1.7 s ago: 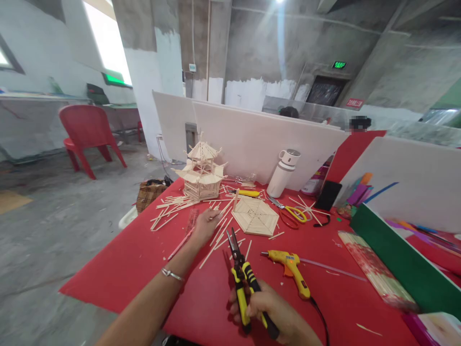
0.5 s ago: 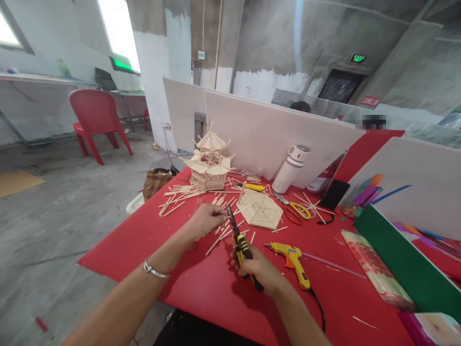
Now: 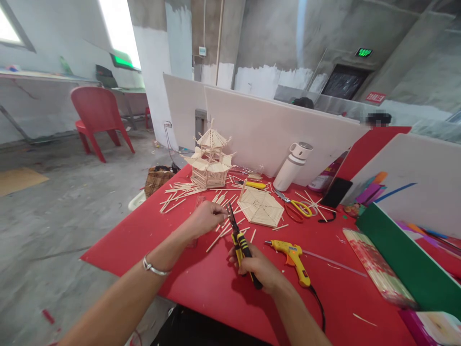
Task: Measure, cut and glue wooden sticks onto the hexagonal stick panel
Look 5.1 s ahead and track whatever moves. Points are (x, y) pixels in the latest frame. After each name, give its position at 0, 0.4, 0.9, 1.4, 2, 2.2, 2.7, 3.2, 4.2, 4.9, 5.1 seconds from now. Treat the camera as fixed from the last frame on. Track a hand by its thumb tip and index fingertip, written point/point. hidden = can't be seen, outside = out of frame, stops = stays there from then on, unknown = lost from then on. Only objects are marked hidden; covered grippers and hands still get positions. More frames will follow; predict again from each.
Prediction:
yellow and black pliers: (242, 246) (242, 245) (243, 245) (242, 244) (244, 243) (241, 242) (241, 244) (238, 251) (249, 259) (316, 229) (313, 231)
thin wooden stick: (226, 212) (227, 212) (227, 212) (226, 211) (229, 211) (229, 212) (226, 214) (217, 213) (208, 201) hidden hidden
left hand: (226, 219)/(226, 222) (226, 219)/(227, 223) (228, 217)/(228, 223) (226, 218)/(226, 225) (228, 217)/(227, 223) (228, 219)/(226, 225) (224, 218)/(222, 227) (220, 218)/(219, 223) (214, 202)/(213, 206) (227, 200)/(224, 201) (229, 199)/(227, 199)
right hand: (242, 271)/(235, 253) (242, 271)/(235, 253) (243, 274)/(236, 254) (244, 273)/(236, 255) (242, 271)/(234, 250) (241, 271)/(231, 246) (240, 273)/(232, 251) (241, 280)/(235, 263) (251, 285)/(245, 275) (314, 241)/(316, 226) (308, 236)/(314, 222)

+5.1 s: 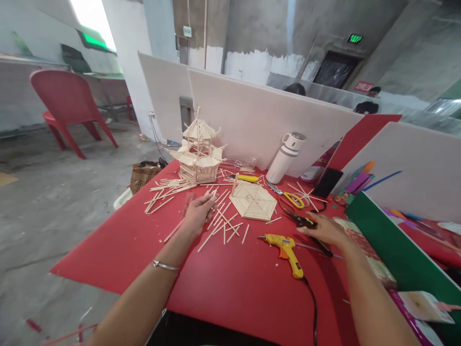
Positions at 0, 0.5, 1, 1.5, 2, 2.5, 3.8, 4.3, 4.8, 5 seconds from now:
bundle of wooden sticks: (211, 198) (208, 202) (207, 202) (206, 200) (211, 205) (218, 205) (197, 203) (199, 204) (203, 202) (201, 198)
left hand: (219, 196)/(218, 196) (214, 199)/(212, 202) (217, 200)/(217, 202) (212, 197)/(208, 205) (218, 199)/(217, 206) (224, 206)/(224, 207) (206, 196)/(203, 201) (211, 197)/(207, 204) (213, 196)/(209, 206) (210, 193)/(208, 202)
right hand: (301, 229)/(306, 214) (231, 224)/(229, 218) (212, 213)/(210, 214) (216, 248)/(215, 246) (228, 224)/(224, 230) (218, 221)/(216, 220) (229, 223)/(227, 220) (218, 207)/(216, 205) (212, 213)/(209, 211) (211, 214)/(205, 216)

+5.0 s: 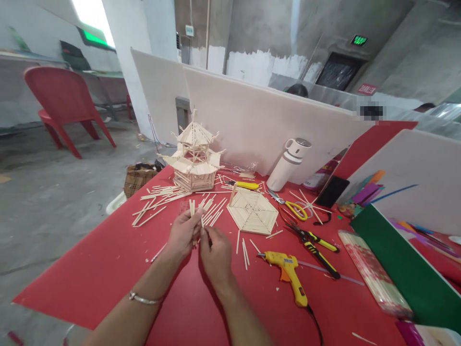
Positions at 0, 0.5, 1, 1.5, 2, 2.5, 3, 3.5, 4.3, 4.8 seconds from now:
bundle of wooden sticks: (194, 213) (196, 214) (195, 214) (196, 215) (202, 220) (208, 226) (207, 225) (202, 223) (211, 230) (192, 222)
left hand: (204, 209)/(202, 217) (202, 207)/(203, 213) (200, 206)/(203, 210) (200, 206)/(201, 210) (207, 211)/(209, 215) (214, 217)/(217, 222) (213, 216)/(216, 221) (208, 213)/(211, 218) (219, 225)/(221, 231) (200, 209)/(201, 214)
right hand: (206, 231)/(199, 232) (207, 227)/(200, 225) (204, 229)/(197, 234) (204, 230)/(198, 229) (257, 244)/(248, 244) (260, 236)/(253, 230) (268, 209)/(267, 205) (241, 205)/(239, 199) (221, 221)/(215, 220) (209, 230)/(216, 227)

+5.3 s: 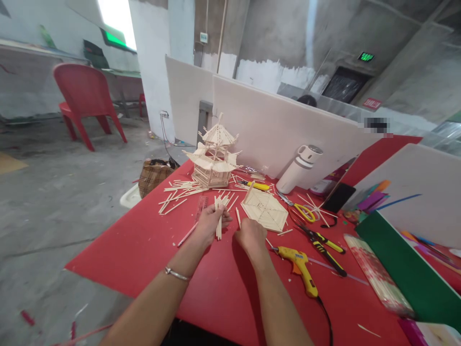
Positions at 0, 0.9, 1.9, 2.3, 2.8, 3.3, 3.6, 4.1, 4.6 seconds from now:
bundle of wooden sticks: (219, 215) (228, 216) (227, 215) (227, 215) (198, 200) (202, 202) (207, 207) (211, 206) (198, 201)
left hand: (226, 204)/(225, 210) (236, 211)/(235, 211) (236, 210)/(234, 211) (237, 212)/(234, 212) (207, 190)/(207, 199) (214, 198)/(210, 204) (221, 203)/(216, 206) (224, 200)/(221, 208) (210, 195)/(210, 200)
right hand: (240, 233)/(240, 231) (231, 224)/(225, 221) (231, 224)/(226, 222) (230, 224)/(224, 220) (227, 221)/(230, 219) (231, 229)/(231, 226) (238, 243)/(237, 235) (223, 240)/(219, 241) (221, 220)/(220, 222)

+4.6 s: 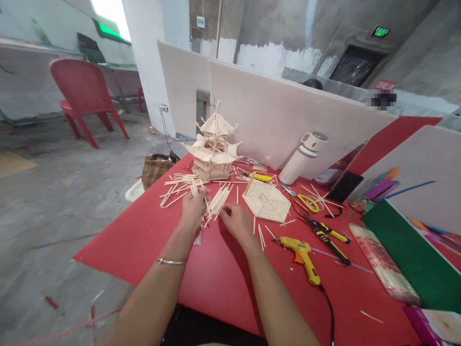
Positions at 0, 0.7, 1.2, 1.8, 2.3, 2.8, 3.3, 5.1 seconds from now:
bundle of wooden sticks: (196, 194) (197, 196) (198, 195) (205, 198) (188, 196) stops
left hand: (208, 188)/(208, 193) (205, 186)/(208, 193) (205, 187)/(207, 194) (214, 194)/(213, 198) (197, 185)/(197, 188) stops
right hand: (221, 212)/(220, 215) (227, 210)/(230, 209) unknown

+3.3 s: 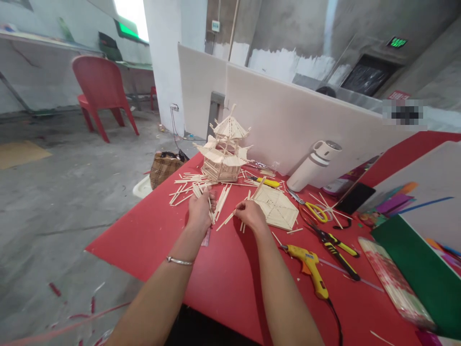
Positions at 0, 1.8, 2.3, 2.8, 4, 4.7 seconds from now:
bundle of wooden sticks: (200, 195) (201, 194) (212, 199) (225, 205) (190, 194) (197, 195)
right hand: (236, 213)/(236, 212) (230, 209)/(231, 206) (233, 209)/(232, 208) (234, 229)/(231, 222) (217, 240)/(217, 223) (210, 233)/(213, 216)

